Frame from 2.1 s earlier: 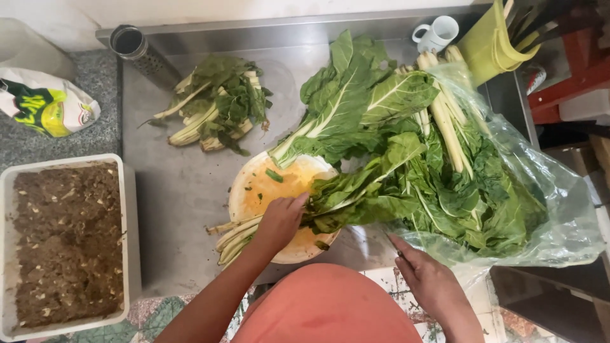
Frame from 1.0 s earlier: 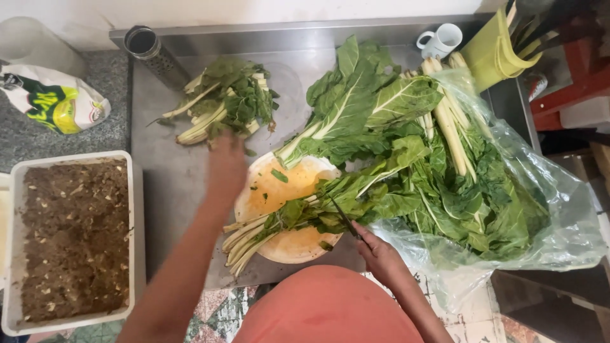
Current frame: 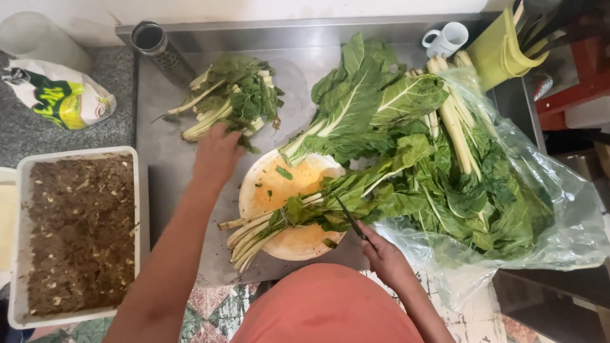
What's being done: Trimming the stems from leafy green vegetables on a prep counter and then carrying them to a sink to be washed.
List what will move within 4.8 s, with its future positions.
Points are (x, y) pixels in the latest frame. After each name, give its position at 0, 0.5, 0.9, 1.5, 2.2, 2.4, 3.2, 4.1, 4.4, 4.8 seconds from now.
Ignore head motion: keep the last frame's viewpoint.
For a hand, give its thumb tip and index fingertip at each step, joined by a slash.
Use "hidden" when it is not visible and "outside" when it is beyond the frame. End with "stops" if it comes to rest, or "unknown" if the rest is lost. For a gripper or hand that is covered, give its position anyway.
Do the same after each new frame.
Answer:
kitchen knife: (353, 222) (360, 247) (375, 239) (391, 241) (383, 221) (376, 227) (377, 218) (373, 220) (376, 226) (385, 248)
bunch of chard: (341, 198) (348, 194) (362, 188) (367, 193) (349, 192) (352, 194) (359, 192) (347, 193) (344, 196) (341, 192)
left hand: (239, 150)/(234, 138) (321, 222)/(326, 204) (323, 194)/(350, 186) (363, 198)/(373, 182) (340, 176)/(346, 173) (351, 177)/(347, 177) (362, 182)/(370, 174) (351, 186)/(351, 188) (341, 191)/(347, 190) (333, 181)/(330, 173)
right hand: (363, 243)/(359, 222) (373, 267)/(365, 248) (385, 260)/(378, 238) (395, 256)/(391, 238) (394, 246)/(388, 228) (382, 238)/(376, 220) (385, 236)/(382, 223) (380, 233)/(376, 216) (384, 242)/(381, 224) (409, 262)/(391, 237)

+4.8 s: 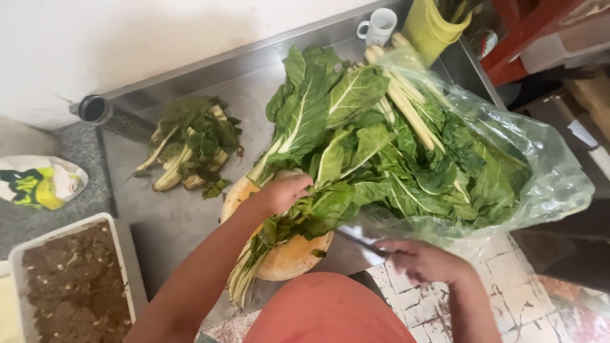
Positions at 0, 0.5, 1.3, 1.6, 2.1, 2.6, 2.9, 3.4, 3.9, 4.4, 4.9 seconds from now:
kitchen knife: (364, 245) (301, 234) (354, 251) (344, 240) (351, 238) (330, 238) (334, 226) (324, 215) (336, 229) (331, 216) (332, 219)
bunch of chard: (315, 200) (314, 193) (311, 203) (315, 200) (304, 179) (305, 180) (307, 182) (317, 177) stops
left hand: (301, 192)/(295, 186) (307, 168)/(307, 166) (259, 219)/(256, 205) (274, 243)/(274, 212) (266, 224)/(257, 193) (270, 242)/(257, 238) (277, 245)/(262, 235) (296, 213)/(294, 207) (302, 207)/(294, 201) (291, 194)/(289, 204) (293, 196)/(288, 197)
right hand: (389, 252)/(369, 232) (316, 240)/(308, 227) (370, 266)/(363, 250) (353, 250)/(344, 234) (369, 259)/(359, 239) (345, 260)/(340, 247) (344, 245)/(339, 233) (334, 233)/(331, 223) (345, 245)/(344, 233) (341, 235)/(339, 223) (343, 236)/(340, 225)

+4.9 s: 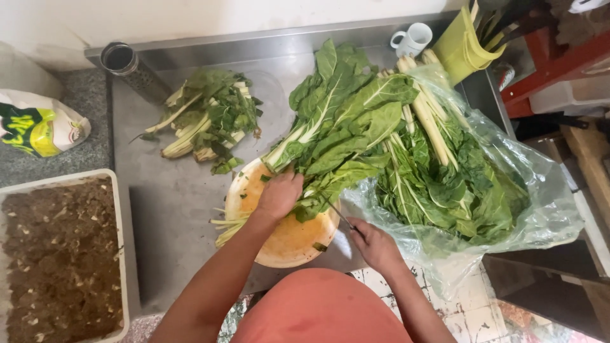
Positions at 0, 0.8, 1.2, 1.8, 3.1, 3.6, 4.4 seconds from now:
kitchen knife: (340, 214) (340, 204) (342, 209) (348, 203) (353, 218) (361, 206) (355, 201)
left hand: (301, 186)/(295, 187) (304, 185)/(307, 178) (302, 183)/(304, 179) (321, 189)/(319, 188) (326, 167)/(338, 162) (326, 170)/(328, 159) (324, 153)/(331, 140)
right hand: (350, 233)/(347, 222) (348, 223)/(345, 213) (350, 227)/(350, 219) (359, 223)/(353, 211) (359, 232)/(356, 226) (366, 223)/(360, 209) (365, 218)/(356, 203)

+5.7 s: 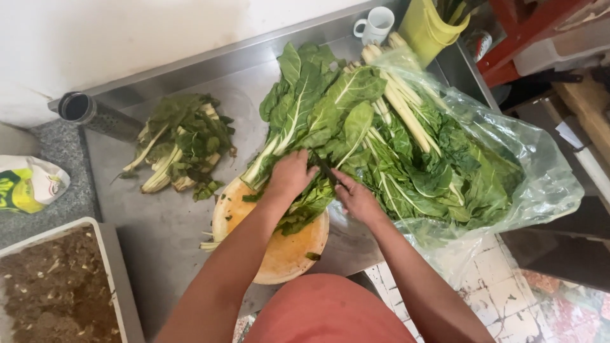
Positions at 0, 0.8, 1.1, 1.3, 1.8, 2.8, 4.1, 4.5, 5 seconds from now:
kitchen knife: (327, 171) (333, 166) (331, 164) (326, 171) (339, 199) (311, 184) (323, 220) (330, 224) (335, 210)
bunch of chard: (315, 181) (313, 176) (311, 174) (314, 171) (315, 173) (302, 179) (299, 183) (304, 178) (305, 176)
left hand: (313, 167)/(306, 165) (303, 157)/(301, 161) (290, 177)/(291, 174) (304, 177)/(301, 171) (303, 191)/(293, 170) (280, 169)/(279, 165) (269, 192)/(274, 191) (296, 196)/(300, 189) (303, 204)/(301, 206)
right hand: (334, 190)/(328, 174) (343, 185)/(336, 169) (343, 183)/(336, 167) (341, 190)/(332, 172) (349, 207)/(339, 198) (324, 206)/(316, 189) (331, 231)/(323, 220) (336, 239)/(330, 227) (344, 231)/(337, 215)

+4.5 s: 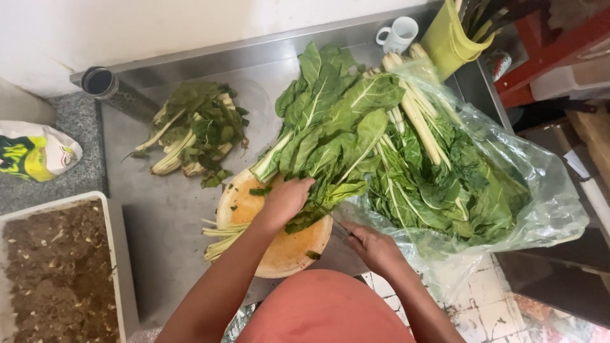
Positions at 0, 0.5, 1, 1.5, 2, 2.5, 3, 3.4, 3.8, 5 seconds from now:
kitchen knife: (339, 224) (346, 211) (344, 222) (348, 214) (337, 230) (353, 228) (339, 227) (325, 221) (300, 223) (337, 240)
left hand: (307, 193)/(310, 186) (312, 202)/(309, 204) (318, 202)/(312, 198) (313, 195)/(311, 199) (317, 206)/(321, 197) (317, 205)/(314, 204) (298, 205)/(292, 201) (258, 200)/(256, 199) (231, 194)/(234, 197) (220, 178)/(225, 182)
right hand: (344, 239)/(338, 227) (353, 231)/(347, 215) (355, 243)/(350, 230) (353, 234)/(349, 219) (348, 247)/(341, 232) (367, 250)/(360, 234) (347, 244)/(340, 226) (336, 241)/(329, 222) (319, 241)/(310, 224) (351, 260)/(346, 242)

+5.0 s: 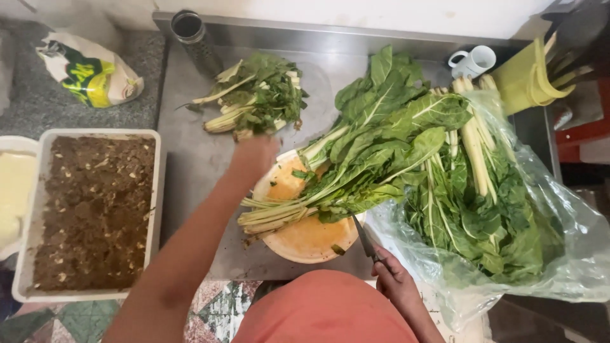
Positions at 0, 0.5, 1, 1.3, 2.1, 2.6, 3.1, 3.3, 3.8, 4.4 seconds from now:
kitchen knife: (366, 242) (357, 244) (376, 228) (374, 234) (358, 241) (301, 232) (295, 224) (292, 221) (287, 218) (322, 255)
bunch of chard: (351, 181) (355, 177) (364, 175) (364, 173) (349, 181) (345, 180) (350, 179) (350, 178) (349, 182) (353, 182)
left hand: (267, 152)/(270, 157) (316, 207)/(322, 193) (332, 201)/(345, 191) (330, 192)/(341, 191) (278, 232)/(277, 213) (288, 236)/(276, 220) (288, 234)/(277, 214) (288, 234)/(278, 213) (286, 237)/(276, 222) (254, 167)/(245, 146)
right hand: (378, 264)/(374, 246) (371, 269)/(364, 251) (383, 249)/(381, 231) (383, 255)/(381, 240) (363, 266)/(360, 248) (309, 254)/(311, 253) (305, 253)/(309, 250) (305, 243)/(306, 240) (295, 245)/(298, 240) (329, 287)/(333, 273)

